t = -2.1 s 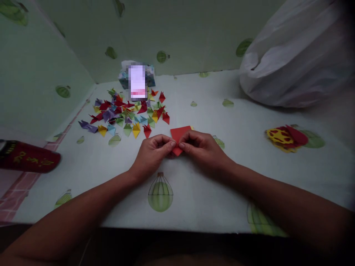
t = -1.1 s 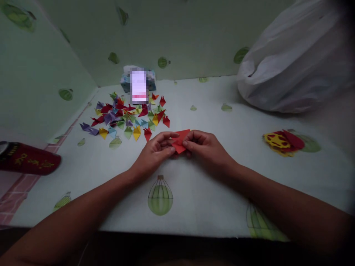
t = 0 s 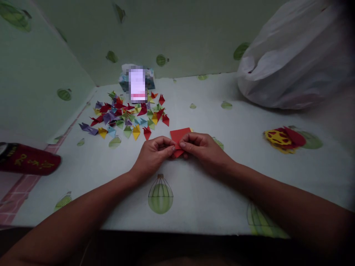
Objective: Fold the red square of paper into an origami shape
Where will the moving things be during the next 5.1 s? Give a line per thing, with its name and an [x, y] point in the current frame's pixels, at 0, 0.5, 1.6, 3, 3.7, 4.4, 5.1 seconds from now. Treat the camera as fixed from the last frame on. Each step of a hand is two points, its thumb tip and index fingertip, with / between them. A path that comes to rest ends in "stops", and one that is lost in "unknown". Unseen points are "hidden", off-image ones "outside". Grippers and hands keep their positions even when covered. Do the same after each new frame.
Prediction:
small folded red paper: [177, 151] [177, 151] [178, 152] [177, 150] [181, 141] [178, 145] [175, 145]
left hand: [179, 147]/[176, 148] [179, 147]/[176, 148] [179, 145]/[178, 149] [178, 143]/[175, 149] [181, 149]/[179, 142] [177, 142]/[173, 144] [176, 143]/[170, 143]
right hand: [178, 144]/[182, 150] [177, 145]/[182, 151] [179, 146]/[183, 153] [179, 145]/[184, 150] [184, 136]/[189, 142] [180, 140]/[186, 146] [175, 147]/[182, 149]

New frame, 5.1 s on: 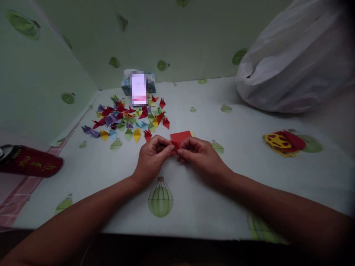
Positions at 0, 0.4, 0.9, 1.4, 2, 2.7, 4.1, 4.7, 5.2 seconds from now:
left hand: [176, 146]/[170, 146] [175, 147]/[166, 140] [177, 148]/[170, 143] [176, 146]/[170, 147] [180, 149]/[177, 146] [176, 144]/[173, 149] [180, 149]/[177, 148] [181, 151]/[178, 147] [181, 153]/[177, 149]

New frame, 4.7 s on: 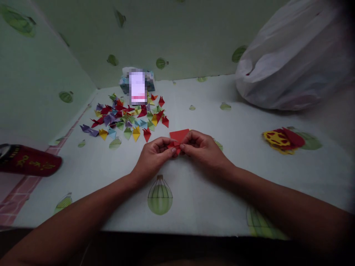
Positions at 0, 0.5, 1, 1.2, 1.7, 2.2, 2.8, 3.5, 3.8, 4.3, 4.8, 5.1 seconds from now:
left hand: [180, 149]/[177, 145] [180, 151]/[177, 147] [179, 149]/[175, 146] [177, 147]/[174, 145] [176, 145]/[173, 146] [174, 143]/[173, 146] [175, 144]/[173, 146] [176, 147]/[174, 147] stops
right hand: [179, 147]/[185, 148] [176, 148]/[181, 147] [178, 147]/[181, 142] [179, 147]/[182, 141] [178, 148]/[181, 145] [179, 149]/[177, 148] [179, 147]/[180, 143] [181, 146]/[183, 142] [179, 148]/[183, 142] [180, 149]/[184, 141] stops

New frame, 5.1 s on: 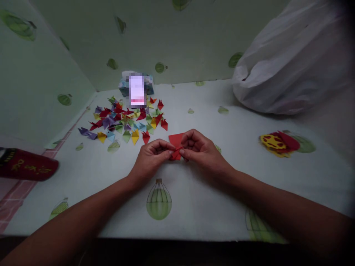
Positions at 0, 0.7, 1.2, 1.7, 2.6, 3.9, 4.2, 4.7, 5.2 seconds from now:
left hand: [175, 152]/[174, 149] [174, 155]/[174, 153] [174, 153]/[174, 152] [178, 148]/[175, 155] [179, 151]/[174, 151] [180, 152]/[176, 156] [177, 149]/[173, 154] [172, 143]/[173, 153] [178, 150]/[172, 158]
right hand: [178, 152]/[185, 145] [178, 152]/[179, 150] [178, 149]/[185, 146] [179, 150]/[186, 151] [176, 149]/[178, 148] [178, 147]/[184, 157] [175, 146]/[184, 156] [178, 147]/[187, 156] [176, 148]/[184, 161]

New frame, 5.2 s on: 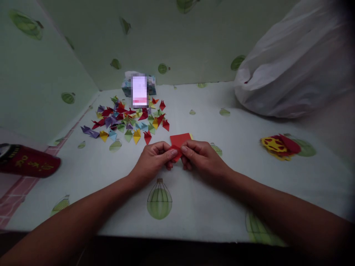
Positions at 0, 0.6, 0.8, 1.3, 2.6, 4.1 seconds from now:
left hand: [180, 151]/[174, 158] [170, 141]/[174, 147] [183, 160]/[183, 144] [178, 150]/[174, 151] [175, 145]/[177, 154] [178, 150]/[174, 151]
right hand: [178, 148]/[186, 162] [179, 147]/[187, 157] [181, 146]/[186, 153] [176, 152]/[182, 156] [184, 153]/[177, 156] [178, 154]/[181, 152]

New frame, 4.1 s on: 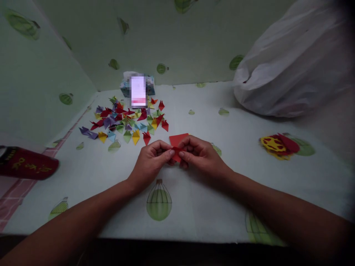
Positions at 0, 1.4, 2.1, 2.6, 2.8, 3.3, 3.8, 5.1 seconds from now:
left hand: [177, 151]/[174, 152] [178, 155]/[174, 152] [173, 151]/[170, 147] [177, 149]/[174, 151] [176, 149]/[174, 151] [175, 151]/[175, 152] [176, 151]/[177, 153] [172, 145]/[169, 151]
right hand: [178, 155]/[181, 153] [177, 157]/[179, 153] [183, 157]/[182, 161] [187, 156]/[181, 159] [187, 156]/[179, 160] [181, 150]/[181, 158] [180, 153]/[180, 159] [182, 142]/[184, 152]

